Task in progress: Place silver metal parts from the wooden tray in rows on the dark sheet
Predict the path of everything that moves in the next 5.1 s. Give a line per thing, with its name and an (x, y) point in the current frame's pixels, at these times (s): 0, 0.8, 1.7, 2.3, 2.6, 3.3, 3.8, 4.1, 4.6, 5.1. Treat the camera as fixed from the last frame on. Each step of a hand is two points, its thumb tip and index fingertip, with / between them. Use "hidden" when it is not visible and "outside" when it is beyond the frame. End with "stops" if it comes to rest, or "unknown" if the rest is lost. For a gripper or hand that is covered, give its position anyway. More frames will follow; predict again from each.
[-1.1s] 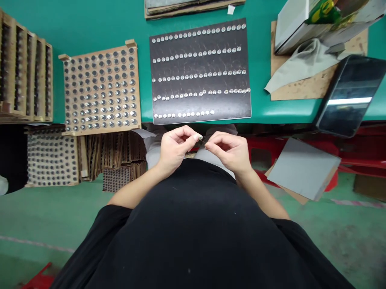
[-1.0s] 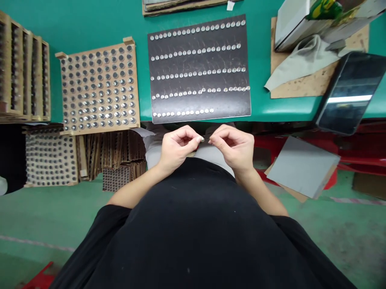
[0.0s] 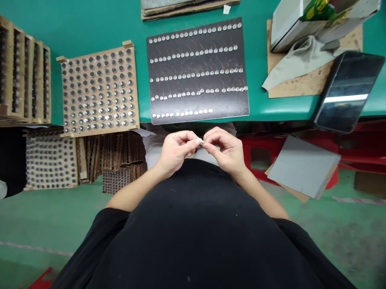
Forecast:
small round silver metal part: (201, 144) (200, 143) (184, 138) (116, 77) hidden hidden hidden hidden hidden hidden
small round silver metal part: (210, 111) (210, 111) (210, 111) (210, 111) (210, 111) (203, 131) (198, 132) (203, 141) stops
left hand: (208, 141)/(197, 148) (207, 140)/(196, 147) (186, 136)/(177, 139) (118, 76)/(112, 79) (138, 91)/(133, 103) (208, 129)/(200, 138) (203, 130)/(195, 138) (209, 139)/(199, 147) (207, 139)/(197, 146) (209, 142)/(198, 149)
right hand: (202, 143)/(206, 149) (206, 139)/(206, 151) (204, 143)/(198, 143) (209, 139)/(212, 154) (209, 119)/(213, 121) (203, 132)/(202, 133) (198, 142)/(202, 147) (208, 130)/(209, 142) (201, 142)/(206, 148) (210, 138)/(204, 141)

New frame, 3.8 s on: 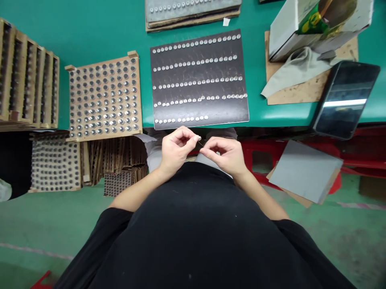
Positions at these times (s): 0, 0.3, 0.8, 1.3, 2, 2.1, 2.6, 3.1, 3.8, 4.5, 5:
small round silver metal part: (199, 138) (204, 147) (203, 146) (204, 149) (178, 135) (148, 109) hidden hidden hidden hidden hidden
small round silver metal part: (206, 117) (206, 117) (206, 117) (206, 117) (206, 117) (206, 117) (206, 117) (206, 117) (201, 139) (201, 143) (201, 144)
left hand: (204, 136)/(196, 144) (210, 145)/(200, 152) (208, 145)/(199, 151) (210, 148)/(199, 154) (177, 132)/(169, 136) (147, 111)/(142, 114) (118, 80)/(115, 87) (194, 139)/(191, 143) (206, 136)/(198, 143) (206, 141)/(197, 147) (207, 142)/(197, 149)
right hand: (199, 148)/(203, 152) (209, 136)/(210, 147) (202, 147)/(207, 153) (211, 144)/(205, 146) (211, 147)/(207, 154) (212, 148)/(209, 155) (209, 138)/(211, 150) (206, 121)/(204, 125) (209, 140)/(203, 136) (198, 150)/(204, 153) (204, 142)/(208, 149)

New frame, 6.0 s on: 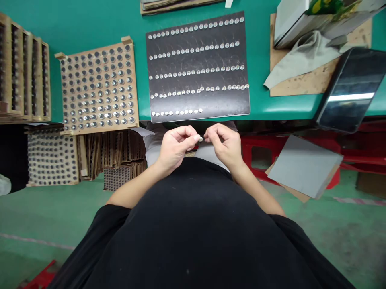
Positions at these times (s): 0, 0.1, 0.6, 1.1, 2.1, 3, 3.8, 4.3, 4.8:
small round silver metal part: (201, 139) (197, 139) (106, 80) hidden hidden hidden hidden hidden hidden
small round silver metal part: (201, 111) (201, 111) (201, 111) (201, 111) (201, 134) (201, 139) stops
left hand: (206, 137)/(194, 143) (203, 137)/(192, 143) (102, 75)/(102, 79) (125, 84)/(120, 84) (207, 132)/(198, 139) (206, 138)/(198, 143) stops
right hand: (207, 129)/(207, 143) (207, 131)/(206, 146) (202, 139)/(200, 147) (199, 120)/(203, 121) (202, 135)/(199, 138) (212, 126)/(211, 138) (203, 137)/(207, 144) (202, 139)/(207, 141) (200, 140)/(204, 147)

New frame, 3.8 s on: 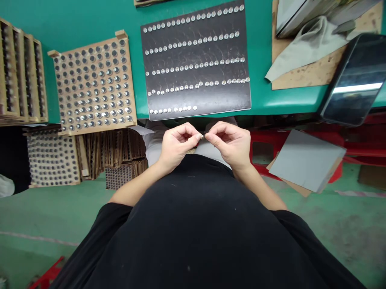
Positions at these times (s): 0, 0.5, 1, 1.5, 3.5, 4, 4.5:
small round silver metal part: (195, 108) (195, 108) (195, 108) (195, 108) (195, 108) (195, 108) (192, 123)
left hand: (207, 135)/(198, 141) (206, 134)/(197, 141) (205, 134)/(197, 141) (208, 135)/(197, 142) (186, 124)/(183, 134) (187, 142)/(186, 149) (189, 130)/(185, 134)

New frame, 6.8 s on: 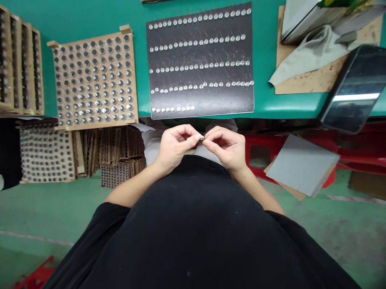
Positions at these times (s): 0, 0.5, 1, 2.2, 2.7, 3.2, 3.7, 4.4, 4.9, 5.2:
small round silver metal part: (192, 108) (192, 108) (192, 108) (192, 108) (192, 108) (197, 131) (194, 132) (196, 136) (196, 138) (197, 139)
left hand: (209, 136)/(198, 142) (210, 137)/(198, 143) (208, 139)/(197, 145) (99, 82)/(96, 86) (181, 133)/(178, 138) (200, 128)/(193, 138) (197, 129)/(190, 137) (200, 133)/(192, 141) (199, 135)/(190, 143) (202, 138)/(191, 145)
right hand: (201, 141)/(205, 148) (211, 132)/(204, 138) (207, 129)/(210, 144) (193, 131)/(199, 136) (191, 114)/(190, 117) (198, 132)/(195, 134) (195, 138)/(198, 144) (194, 138)/(199, 143) (199, 134)/(197, 141) (194, 137)/(201, 144)

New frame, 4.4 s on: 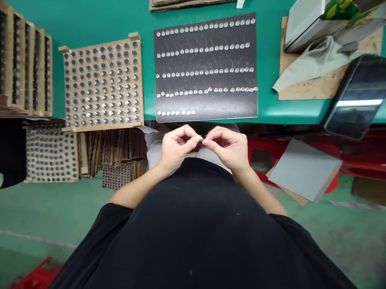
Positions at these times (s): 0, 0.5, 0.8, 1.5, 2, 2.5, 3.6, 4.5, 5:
small round silver metal part: (201, 139) (201, 142) (202, 142) (154, 115) (99, 79) hidden hidden hidden hidden
small round silver metal part: (193, 112) (193, 112) (193, 112) (193, 112) (193, 112) (193, 112) (197, 128) (200, 133) (197, 133)
left hand: (207, 137)/(197, 144) (205, 138)/(195, 147) (209, 142)/(197, 148) (148, 113)/(142, 119) (92, 73)/(88, 79) (156, 117)/(154, 126) (195, 126)/(190, 133) (204, 131)/(197, 139) (202, 131)/(194, 138)
right hand: (200, 142)/(204, 147) (205, 138)/(202, 144) (201, 141)/(206, 147) (216, 147)/(212, 155) (207, 138)/(207, 151) (190, 114)/(193, 116) (198, 129)/(196, 131) (200, 135)/(198, 136) (199, 142)/(202, 149)

